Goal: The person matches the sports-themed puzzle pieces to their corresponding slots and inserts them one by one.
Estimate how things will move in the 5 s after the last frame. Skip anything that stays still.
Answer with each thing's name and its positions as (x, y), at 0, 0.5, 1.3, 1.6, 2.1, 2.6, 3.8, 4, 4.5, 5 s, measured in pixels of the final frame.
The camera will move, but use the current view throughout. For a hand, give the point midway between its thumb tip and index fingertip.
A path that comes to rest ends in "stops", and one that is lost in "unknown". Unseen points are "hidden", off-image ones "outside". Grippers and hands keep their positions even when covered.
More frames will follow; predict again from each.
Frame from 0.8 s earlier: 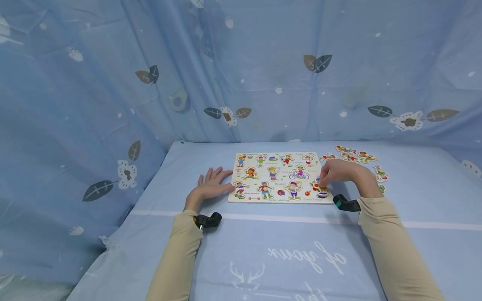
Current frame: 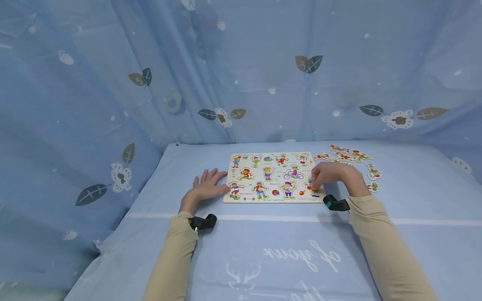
right hand: (312, 188) (311, 186) (327, 151) (336, 149) (338, 157) (342, 166) stops

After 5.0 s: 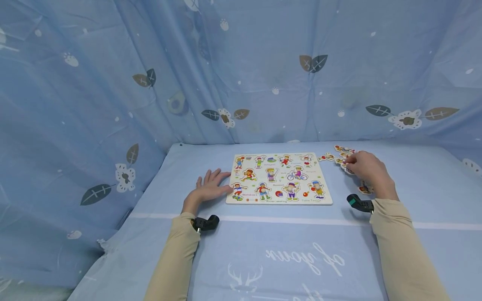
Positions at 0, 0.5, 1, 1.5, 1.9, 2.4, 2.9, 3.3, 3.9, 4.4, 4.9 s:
bicycle rider puzzle piece: (346, 166) (343, 166) (335, 162) (331, 161) (325, 157) (308, 163) (299, 171) (296, 174) stops
right hand: (346, 167) (343, 167) (334, 163) (329, 163) (324, 159) (307, 165) (299, 168) (296, 174) (294, 177) stops

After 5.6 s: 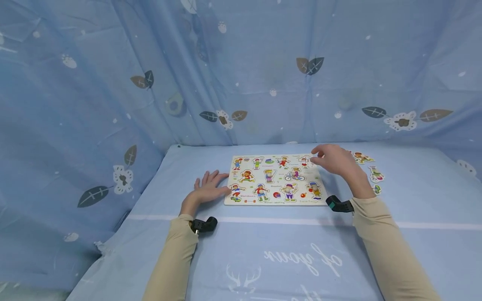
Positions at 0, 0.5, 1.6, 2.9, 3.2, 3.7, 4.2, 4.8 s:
green-shirted child puzzle piece: (377, 174) (377, 174) (377, 174) (373, 175) (369, 175) (367, 173) (363, 171) (356, 168)
right hand: (310, 158) (322, 155) (373, 165) (372, 172) (370, 172) (371, 171) (367, 169) (360, 168)

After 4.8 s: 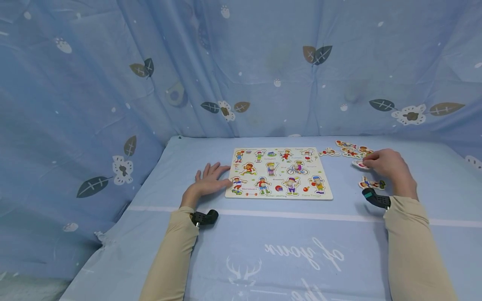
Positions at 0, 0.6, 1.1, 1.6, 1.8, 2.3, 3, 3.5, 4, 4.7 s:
green-shirted child puzzle piece: (361, 164) (359, 160) (355, 159) (351, 157) (347, 156) (341, 154) (330, 151) (321, 152) (305, 154) (262, 150)
right hand: (365, 163) (361, 161) (355, 161) (349, 161) (346, 160) (340, 156) (330, 153) (320, 153) (303, 157) (260, 148)

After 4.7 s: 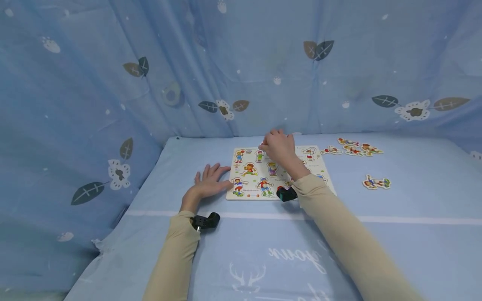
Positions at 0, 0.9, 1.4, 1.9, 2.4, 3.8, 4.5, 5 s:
right hand: (261, 148) (260, 159) (256, 157) (255, 157) (254, 157) (280, 139) (329, 140) (332, 151)

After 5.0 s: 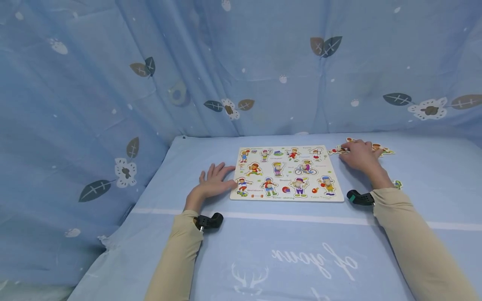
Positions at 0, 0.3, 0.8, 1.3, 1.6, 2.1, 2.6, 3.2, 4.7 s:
red-and-white athlete puzzle piece: (337, 150) (339, 150) (338, 153) (338, 152) (337, 151) (332, 148) (331, 148) (325, 151) (317, 155)
right hand: (340, 151) (338, 153) (339, 153) (340, 150) (338, 149) (334, 146) (333, 146) (327, 147) (317, 157)

